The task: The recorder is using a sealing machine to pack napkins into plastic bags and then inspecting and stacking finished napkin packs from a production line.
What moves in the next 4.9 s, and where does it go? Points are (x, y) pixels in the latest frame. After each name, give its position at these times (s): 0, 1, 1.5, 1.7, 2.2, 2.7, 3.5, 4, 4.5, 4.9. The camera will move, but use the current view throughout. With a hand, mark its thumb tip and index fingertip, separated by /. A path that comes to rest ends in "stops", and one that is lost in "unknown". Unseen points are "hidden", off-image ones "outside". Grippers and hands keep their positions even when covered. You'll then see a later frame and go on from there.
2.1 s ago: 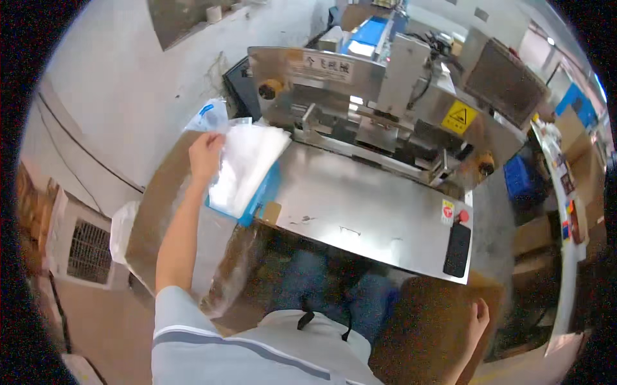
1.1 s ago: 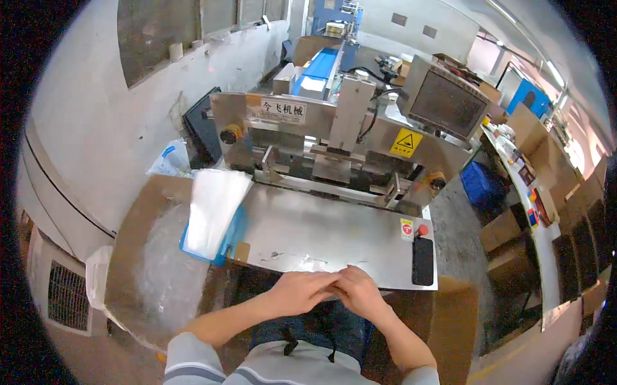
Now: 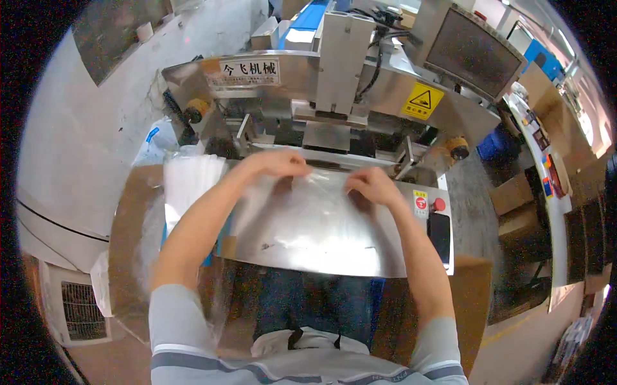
clear plastic bag: (325, 197) (316, 172) (320, 176) (324, 176) hidden hidden hidden hidden hidden hidden
white napkin pack: hidden hidden hidden hidden (317, 180) (322, 178) (361, 251) (440, 297) (460, 294) (435, 280)
left hand: (309, 173)/(304, 174) (335, 233)/(323, 209) (334, 236)/(319, 213) (329, 228)/(303, 202) (320, 224)/(289, 200) (307, 172)/(286, 165) (334, 183)/(322, 169) (426, 270)/(432, 255) (356, 274)/(357, 269) (250, 290)/(253, 290)
right hand: (352, 184)/(353, 184) (332, 163)/(337, 143) (340, 146)/(343, 135) (342, 142)/(348, 143) (358, 174)/(362, 161) (350, 183)/(363, 175) (371, 257)/(388, 223) (441, 319)/(467, 288) (463, 298)/(476, 291) (434, 289)/(437, 291)

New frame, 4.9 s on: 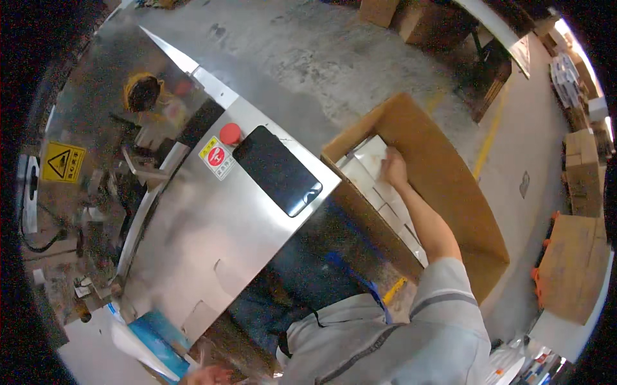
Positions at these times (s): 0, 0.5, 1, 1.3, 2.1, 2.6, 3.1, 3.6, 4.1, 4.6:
clear plastic bag: hidden hidden (145, 345) (140, 352) (223, 360) (221, 333) (176, 264) (151, 244) (146, 254) (155, 240)
left hand: (207, 372)/(216, 362) (154, 371)/(151, 354) (137, 350)/(144, 353) (129, 361)/(126, 356) (196, 353)/(181, 352) (212, 345)/(210, 339) (150, 257)/(153, 252) (123, 223)/(113, 223) (200, 284)/(174, 278) (197, 289)/(169, 287)
right hand: (381, 165)/(387, 162) (371, 170)/(369, 174) (394, 174)/(389, 166) (359, 162)/(356, 138) (220, 339)/(215, 341) (240, 328)/(238, 317) (167, 234)/(170, 226) (143, 224)/(133, 208) (142, 228)/(127, 210) (128, 212)/(121, 200)

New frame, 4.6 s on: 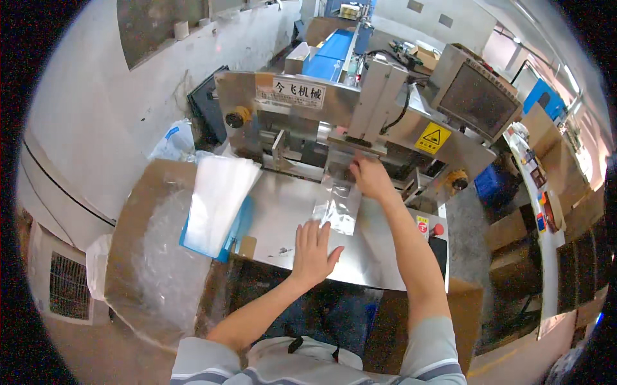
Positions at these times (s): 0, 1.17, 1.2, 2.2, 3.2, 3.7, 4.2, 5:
white napkin pack: hidden (341, 196) (339, 196) (461, 316) hidden hidden hidden hidden
clear plastic bag: hidden hidden hidden hidden hidden (222, 182) (325, 291) (344, 267)
left hand: (343, 250)/(330, 226) (324, 185)/(310, 180) (324, 183)/(311, 178) (312, 165)/(313, 165) (194, 179)/(193, 175) (215, 169)/(215, 164) (326, 277)/(320, 279) (325, 263)/(319, 259)
right hand: (357, 169)/(359, 159) (365, 209)/(374, 203) (364, 206)/(374, 200) (463, 326)/(475, 317) (436, 310)/(436, 308) (453, 284)/(458, 271) (354, 271)/(358, 266) (373, 276)/(375, 272)

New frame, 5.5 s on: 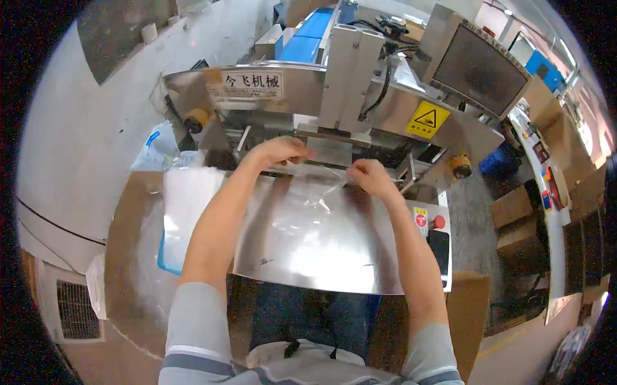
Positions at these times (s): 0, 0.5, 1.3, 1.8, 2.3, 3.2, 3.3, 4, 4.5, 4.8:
left hand: (315, 157)/(309, 163) (321, 187)/(312, 167) (337, 256)/(321, 231) (328, 260)/(318, 239) (342, 350)/(329, 340) outside unknown
right hand: (352, 172)/(353, 174) (336, 177)/(341, 156) (338, 174)/(339, 155) (387, 249)/(382, 235) (411, 355)/(407, 337) outside outside outside outside (511, 365)/(508, 363)

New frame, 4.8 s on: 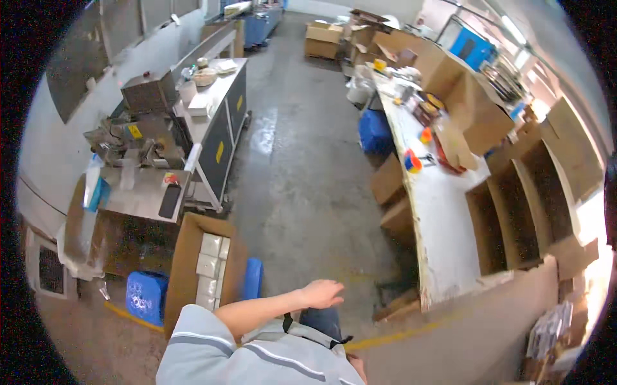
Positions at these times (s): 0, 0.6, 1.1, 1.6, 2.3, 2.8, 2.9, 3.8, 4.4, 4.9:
tape-wrapped silver cylindrical weight: hidden hidden hidden (242, 9) (242, 9) (242, 9) (242, 9) (242, 9) (240, 9) (254, 1)
left hand: (343, 301)/(344, 290) (267, 220)/(263, 222) (269, 142)/(265, 147) (283, 86)/(280, 90) (268, 49)/(266, 52) (271, 24)/(271, 26) (269, 21)/(269, 23) (229, 11)/(228, 13) (236, 12)/(235, 14) (244, 7)/(239, 10)
right hand: (348, 356)/(347, 353) (373, 201)/(372, 203) (344, 143)/(344, 146) (331, 97)/(331, 100) (308, 60)/(308, 61) (297, 49)/(298, 49) (296, 44)/(296, 45) (269, 18)/(269, 20) (244, 11)/(239, 9) outside/(251, 2)

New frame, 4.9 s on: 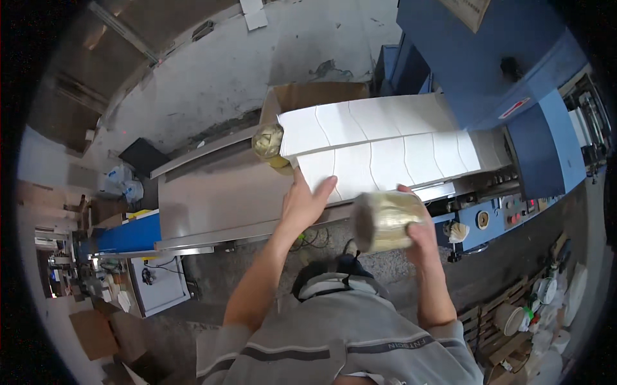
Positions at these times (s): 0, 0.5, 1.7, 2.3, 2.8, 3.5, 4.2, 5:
tape-wrapped silver cylindrical weight: (388, 221) (346, 248) (372, 243) (363, 231) (377, 222) (422, 240) (399, 217) (427, 224)
stack of white napkins: (316, 175) (310, 180) (179, 215) stops
stack of white napkins: (354, 170) (354, 170) (341, 175) (340, 177) (213, 206) stops
stack of white napkins: (389, 165) (389, 165) (389, 165) (389, 165) (389, 165) (380, 164) (282, 190) (246, 201)
left hand: (332, 181)/(307, 168) (313, 188)/(302, 174) (361, 175)/(328, 165) (335, 181)/(322, 165) (198, 215)/(191, 203) (403, 171)/(366, 155) (269, 198)/(264, 185) (371, 184)/(360, 180)
right hand: (410, 228)/(402, 188) (371, 244)/(355, 213) (400, 231)/(376, 213) (393, 218)/(366, 197) (399, 209)/(381, 190) (453, 233)/(422, 209) (429, 205)/(403, 186) (463, 210)/(427, 193)

